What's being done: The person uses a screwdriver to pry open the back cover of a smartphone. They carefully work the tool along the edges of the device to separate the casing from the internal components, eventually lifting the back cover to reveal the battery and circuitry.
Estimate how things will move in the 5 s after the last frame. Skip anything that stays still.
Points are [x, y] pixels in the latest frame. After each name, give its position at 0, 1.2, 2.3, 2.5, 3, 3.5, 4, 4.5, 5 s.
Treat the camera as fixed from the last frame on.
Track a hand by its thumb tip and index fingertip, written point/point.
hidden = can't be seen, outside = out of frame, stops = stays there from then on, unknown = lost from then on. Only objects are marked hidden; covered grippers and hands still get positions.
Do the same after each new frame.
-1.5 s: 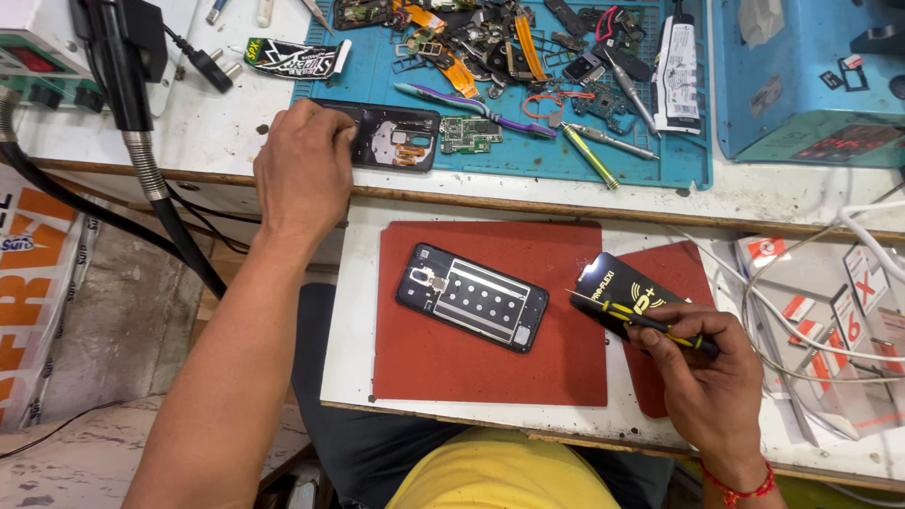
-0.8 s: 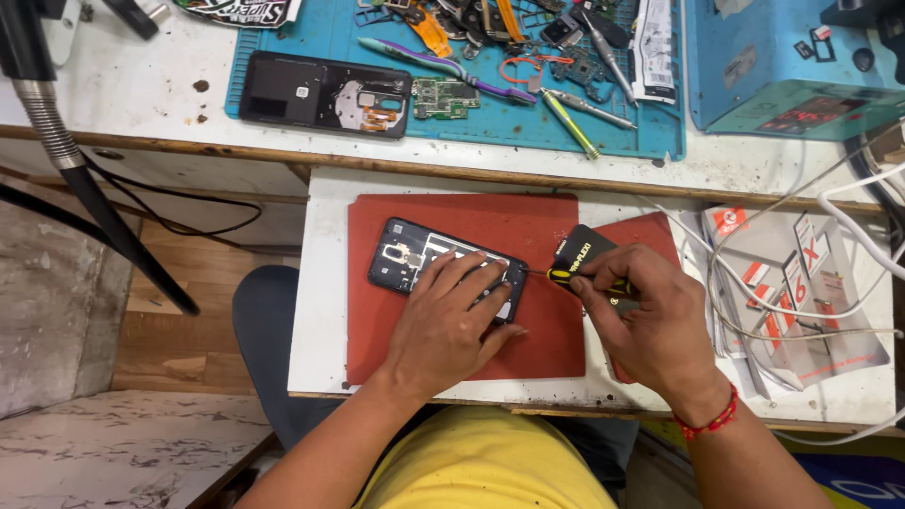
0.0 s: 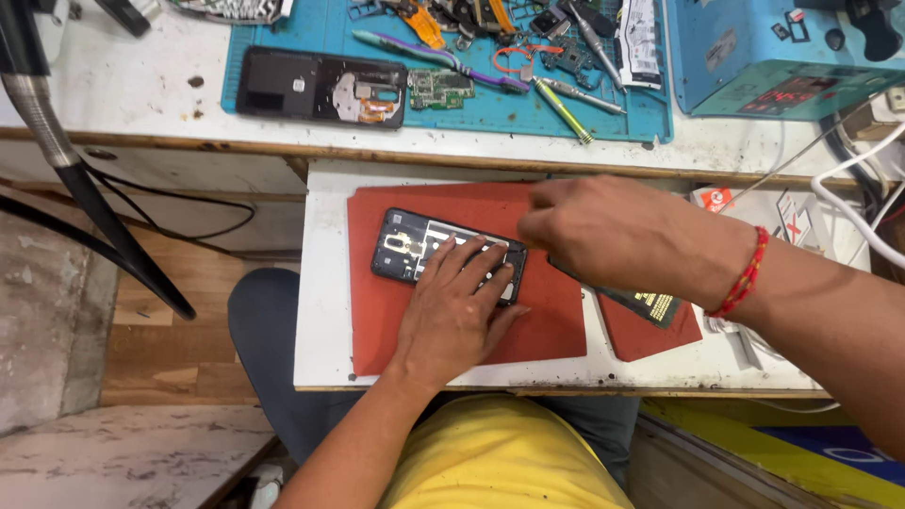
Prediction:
yellow and black screwdriver: hidden [541, 219] [561, 216] [586, 208] [588, 237] [578, 230] [567, 223] [556, 215] [548, 226]
left hand: [521, 311]/[508, 270] [523, 299]/[510, 267] [525, 296]/[513, 262] [526, 297]/[512, 262] [527, 296]/[515, 261] [521, 297]/[508, 262] [516, 293]/[498, 284] [505, 280]/[495, 270] [519, 300]/[503, 275]
right hand: [552, 250]/[546, 241] [550, 224]/[543, 194] [559, 224]/[560, 212] [583, 216]/[592, 197] [586, 244]/[594, 227] [579, 255]/[547, 243] [547, 241]/[547, 224] [538, 236]/[553, 203] [556, 247]/[547, 224]

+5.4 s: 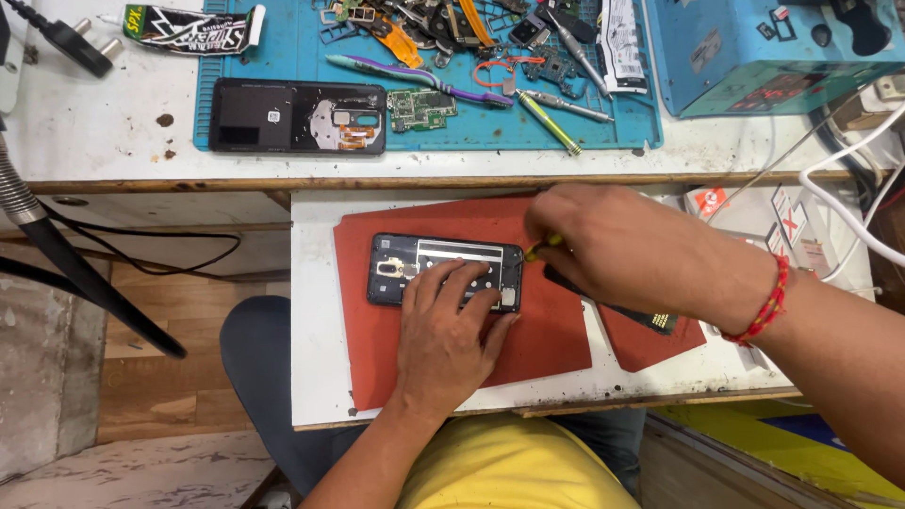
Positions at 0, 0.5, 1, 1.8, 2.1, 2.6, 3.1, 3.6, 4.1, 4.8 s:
yellow and black screwdriver: [544, 246] [556, 243] [530, 254] [535, 223] [516, 244] [533, 222] [535, 226] [581, 270] [581, 262] [585, 254]
left hand: [509, 319]/[494, 298] [512, 320]/[494, 298] [508, 321]/[494, 298] [514, 306]/[495, 292] [514, 309]/[501, 287] [511, 309]/[497, 291] [512, 305]/[499, 289] [502, 304]/[493, 287] [506, 299]/[495, 273] [508, 291]/[497, 264]
right hand: [547, 264]/[546, 240] [549, 256]/[556, 235] [543, 273]/[535, 242] [527, 243]/[529, 213] [545, 272]/[523, 241] [533, 234]/[529, 208] [539, 243]/[533, 214] [579, 278]/[585, 257] [582, 266]/[588, 246] [575, 262]/[583, 248]

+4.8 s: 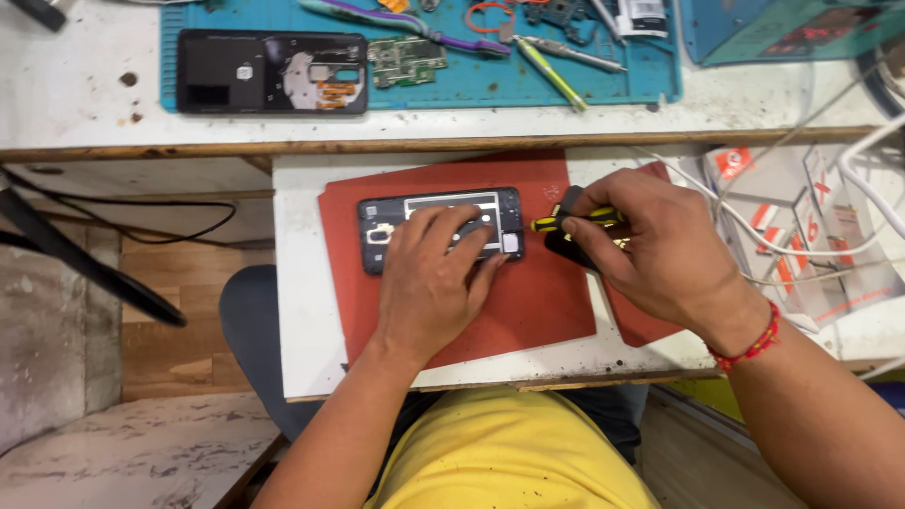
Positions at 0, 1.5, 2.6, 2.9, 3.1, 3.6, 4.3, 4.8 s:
smartphone with exposed battery: [441, 230] [433, 252] [433, 238] [438, 236] [439, 232] [447, 228] stops
yellow and black screwdriver: [583, 221] [502, 219] [524, 215] [572, 207] [608, 216] [643, 232] [628, 238] [629, 240]
left hand: [500, 259]/[488, 231] [534, 216]/[506, 184] [488, 247]/[489, 233] [479, 242]/[485, 238] [497, 247]/[493, 237] [328, 77]/[317, 77] [478, 220]/[479, 215] [487, 215]/[486, 207]
right hand: [571, 229]/[581, 214] [481, 284]/[470, 121] [537, 226]/[522, 211] [568, 218]/[574, 201] [610, 222]/[611, 207] [644, 237]/[659, 229] [629, 241]/[642, 236] [628, 243]/[641, 237]

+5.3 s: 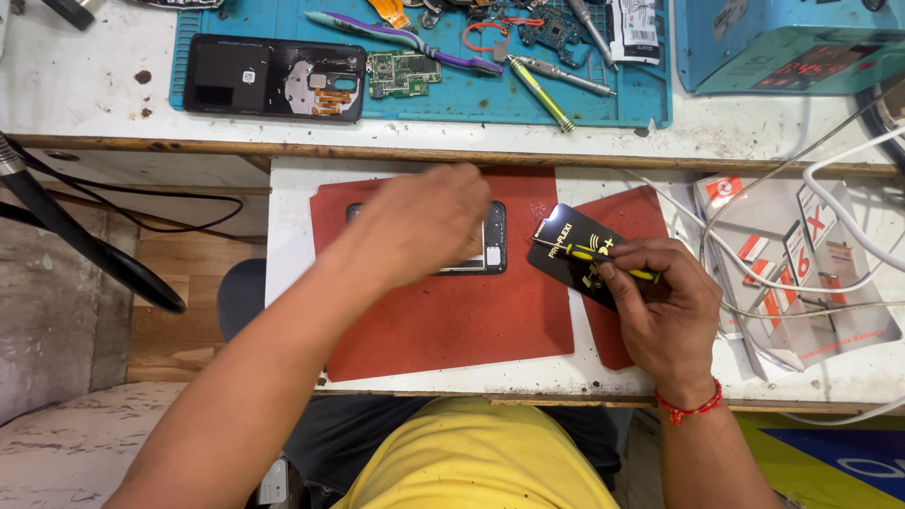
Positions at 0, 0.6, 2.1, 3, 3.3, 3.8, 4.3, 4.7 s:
smartphone with exposed battery: [427, 238] [427, 238] [434, 243] [440, 232] [427, 265] [424, 263] [428, 263] [427, 252]
yellow and black screwdriver: [604, 260] [596, 261] [604, 262] [648, 253] [597, 263] [574, 285] [549, 267] [526, 250]
left hand: [469, 227]/[466, 206] [316, 114]/[311, 100] [441, 278]/[429, 200] [420, 245]/[432, 210] [417, 265]/[422, 218] [468, 303]/[447, 237] [468, 303]/[450, 240] [457, 292]/[460, 212]
right hand: [608, 266]/[619, 259] [600, 266]/[611, 260] [604, 269]/[618, 263] [649, 256]/[668, 255] [595, 263]/[615, 254] [564, 285]/[583, 285] [537, 283]/[509, 265] [513, 275]/[527, 253]

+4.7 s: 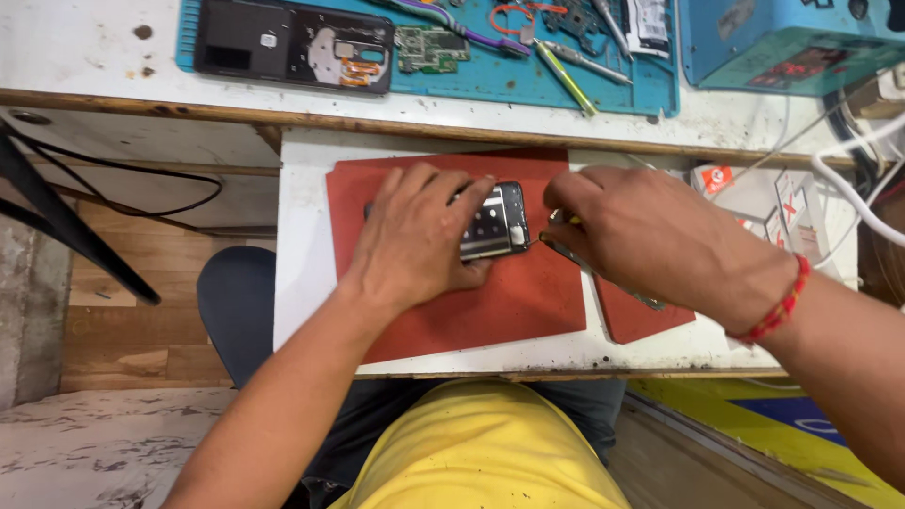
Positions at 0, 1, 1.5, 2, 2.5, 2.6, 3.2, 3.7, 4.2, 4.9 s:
yellow and black screwdriver: [563, 221] [547, 232] [560, 231] [643, 251] [622, 273] [609, 267] [594, 255] [569, 249] stops
left hand: [479, 267]/[487, 186] [515, 269]/[516, 240] [524, 256]/[527, 245] [532, 255]/[527, 245] [513, 215]/[511, 195] [422, 107]/[412, 98] [340, 46]/[333, 47] [492, 248]/[492, 220] [491, 258]/[491, 228] [494, 258]/[493, 228]
right hand: [551, 245]/[563, 224] [561, 237]/[546, 214] [566, 235]/[571, 211] [645, 260]/[666, 234] [625, 281]/[650, 266] [608, 275]/[637, 261] [588, 260]/[610, 251] [570, 258]/[578, 247] [574, 261]/[583, 248] [579, 261]/[585, 248]

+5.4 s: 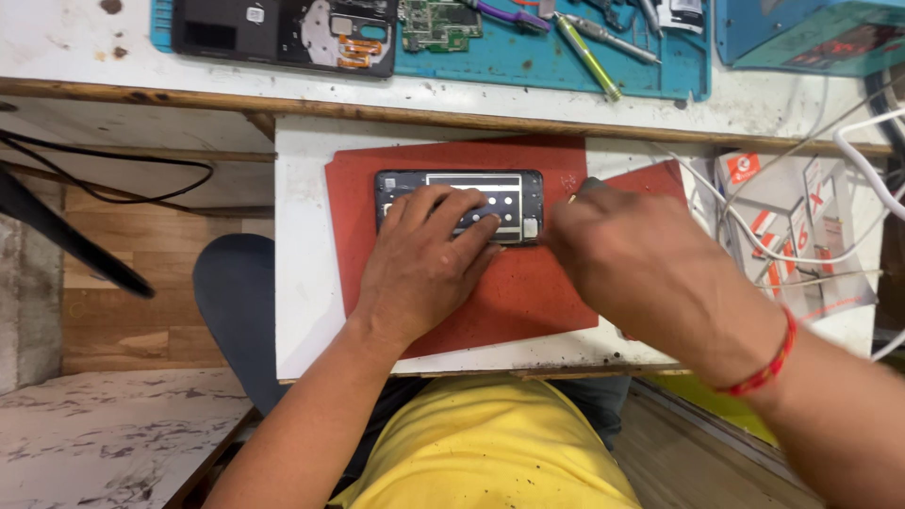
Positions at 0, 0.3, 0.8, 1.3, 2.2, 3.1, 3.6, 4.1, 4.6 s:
yellow and black screwdriver: [581, 233] [585, 224] [568, 225] [566, 221] [537, 241] [642, 248] [615, 220] [606, 206] [589, 184]
left hand: [493, 254]/[492, 222] [494, 254]/[490, 223] [489, 257]/[488, 226] [491, 256]/[490, 224] [516, 255]/[511, 241] [512, 233]/[501, 233] outside [496, 211]/[490, 193] [496, 229]/[492, 205]
right hand: [562, 250]/[572, 242] [579, 244]/[617, 225] [587, 244]/[569, 240] [565, 243]/[568, 193] [559, 237]/[550, 221] [644, 249]/[674, 242] [606, 221]/[633, 217] [599, 210]/[624, 204] [580, 191]/[600, 172]

